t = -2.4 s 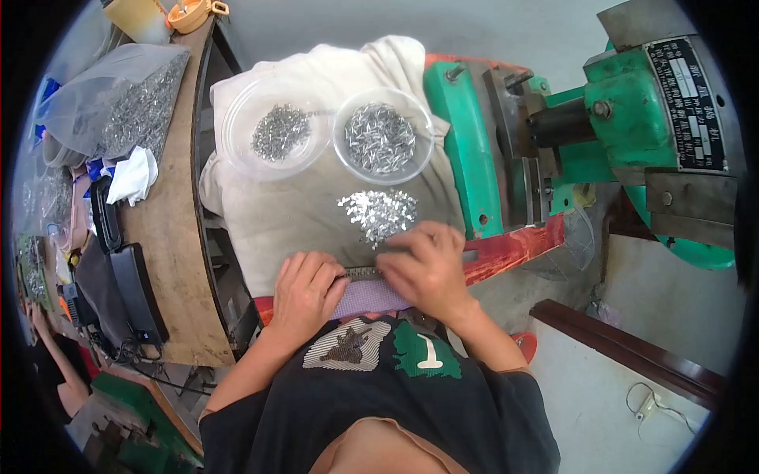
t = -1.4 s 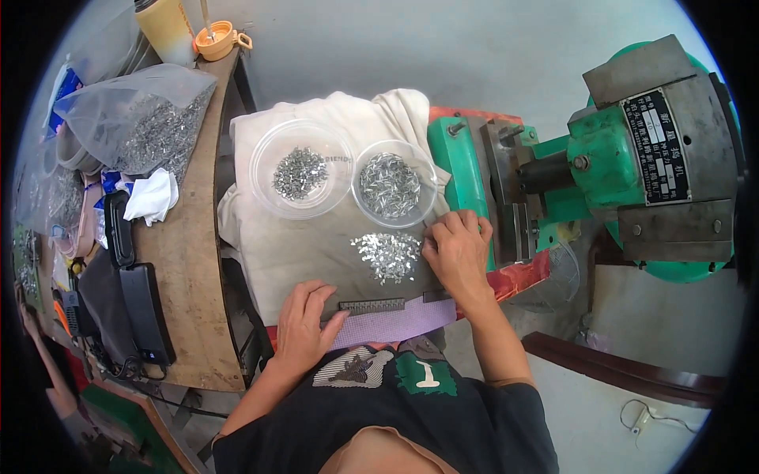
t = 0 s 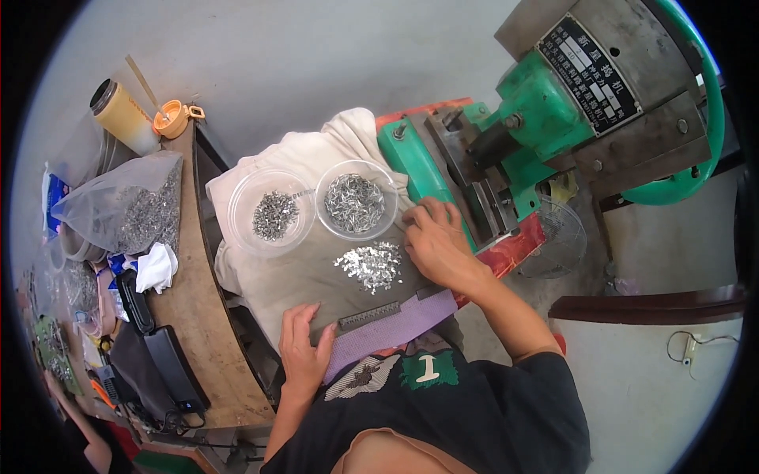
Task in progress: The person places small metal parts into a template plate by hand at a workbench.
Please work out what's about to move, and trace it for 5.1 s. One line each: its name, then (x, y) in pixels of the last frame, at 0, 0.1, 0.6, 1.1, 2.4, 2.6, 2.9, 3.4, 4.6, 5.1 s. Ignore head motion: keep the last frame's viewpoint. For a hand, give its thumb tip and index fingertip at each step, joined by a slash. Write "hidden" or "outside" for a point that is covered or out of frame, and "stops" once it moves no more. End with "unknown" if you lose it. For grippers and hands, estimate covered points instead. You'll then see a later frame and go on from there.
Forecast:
pinch of small metal pins: hidden hidden (375, 201) hidden (396, 171) (395, 173) (396, 176) (388, 223) (338, 320) (337, 324)
right hand: (414, 246)/(414, 237) (411, 238)/(411, 229) (388, 201)/(387, 200) (383, 203)/(385, 198) (400, 171)/(393, 167) (399, 174)/(390, 168) (400, 172)/(397, 168) (387, 227)/(390, 223) (343, 322)/(346, 315) (343, 325)/(344, 314)

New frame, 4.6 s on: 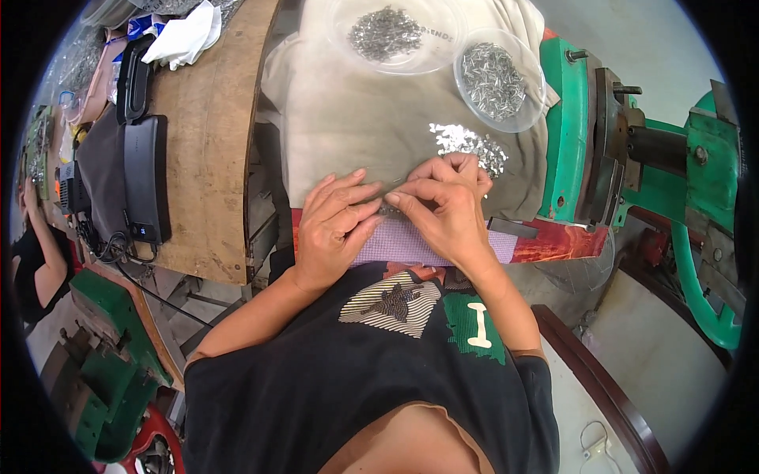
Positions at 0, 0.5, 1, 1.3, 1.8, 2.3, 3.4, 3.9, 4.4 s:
pinch of small metal pins: (387, 197) (382, 201) (388, 201) (386, 199) (388, 202) (391, 202) (410, 205) (413, 206) (429, 201)
right hand: (392, 202)/(399, 196) (389, 206)/(397, 194) (396, 208)/(399, 195) (394, 208)/(402, 194) (398, 210)/(406, 196) (401, 210)/(411, 196) (417, 213)/(423, 200) (419, 214)/(430, 201) (435, 211)/(438, 201)

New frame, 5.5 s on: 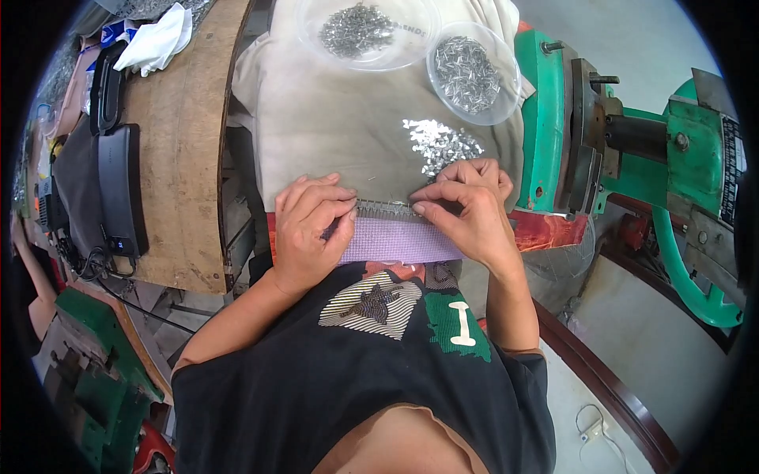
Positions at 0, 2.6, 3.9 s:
pinch of small metal pins: (412, 204) (393, 210) (398, 215)
right hand: (419, 215)/(420, 201) (401, 219)/(404, 208) (410, 226)/(413, 217)

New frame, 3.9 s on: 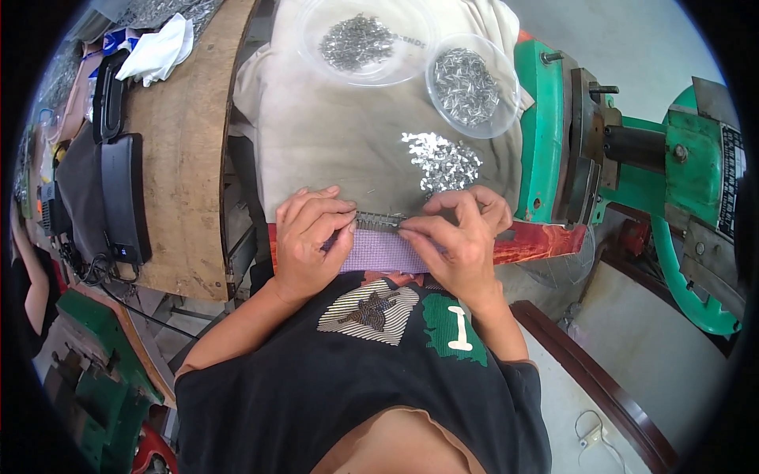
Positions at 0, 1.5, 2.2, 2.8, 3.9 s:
right hand: (409, 238)/(412, 229) (411, 233)/(411, 221) (416, 226)/(420, 216) (407, 238)/(406, 230) (409, 238)/(410, 227)

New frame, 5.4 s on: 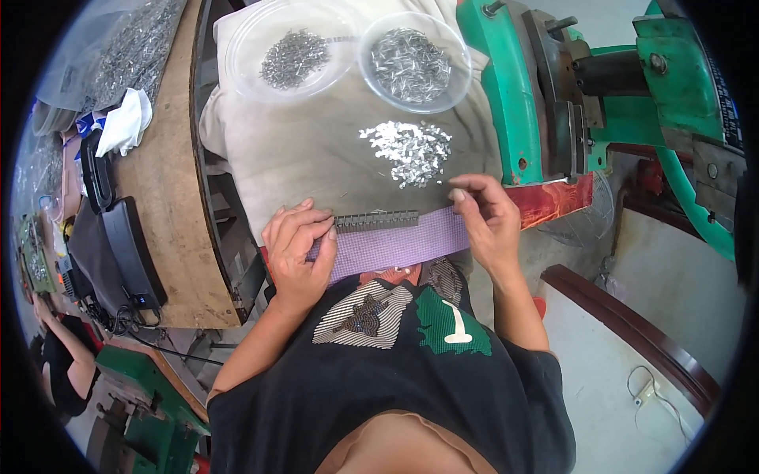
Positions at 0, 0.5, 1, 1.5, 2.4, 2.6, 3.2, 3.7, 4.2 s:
left hand: (329, 233)/(328, 226) (328, 236)/(328, 227) (333, 236)/(331, 226) (349, 241)/(335, 227) (348, 244)/(337, 232) unknown
right hand: (455, 195)/(453, 183) (419, 211)/(419, 205) (413, 207)/(412, 196) (357, 195)/(363, 187) (390, 222)/(389, 211) (388, 224)/(387, 214) (432, 207)/(433, 195) (488, 219)/(495, 210) (486, 220)/(496, 199)

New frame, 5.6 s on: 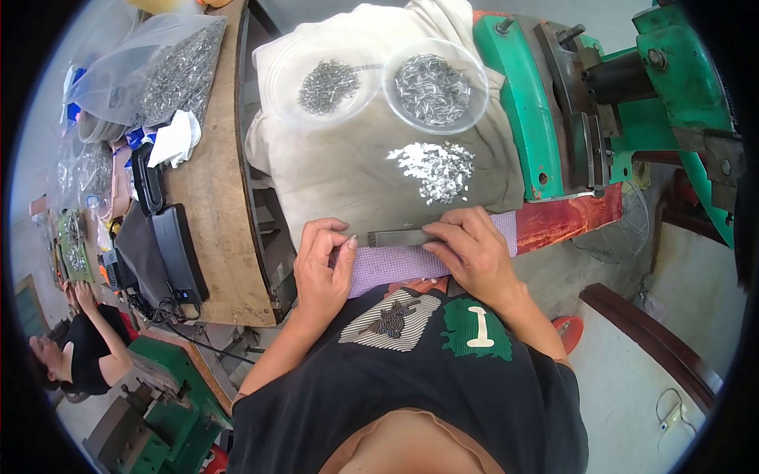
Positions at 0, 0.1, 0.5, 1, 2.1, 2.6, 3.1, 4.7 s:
slotted metal template plate: (396, 238) (393, 239) (396, 232) (404, 254) (587, 204) (570, 176) (563, 157) (553, 121)
flat dark metal cover plate: (402, 238) (397, 240) (399, 238) (408, 247) (627, 222) (610, 193) (601, 171) (580, 121)
left hand: (353, 243)/(344, 244) (355, 242)/(345, 244) (366, 244)/(354, 246) (371, 265)/(368, 247) (579, 156)/(583, 154) (545, 162)/(562, 157) (535, 152)/(573, 148) (549, 149)/(552, 80)
right hand: (431, 247)/(431, 229) (426, 251)/(424, 232) (425, 250)/(425, 227) (438, 262)/(444, 245) (580, 224)/(591, 220) (567, 196)/(580, 189) (579, 136)/(578, 131) unknown

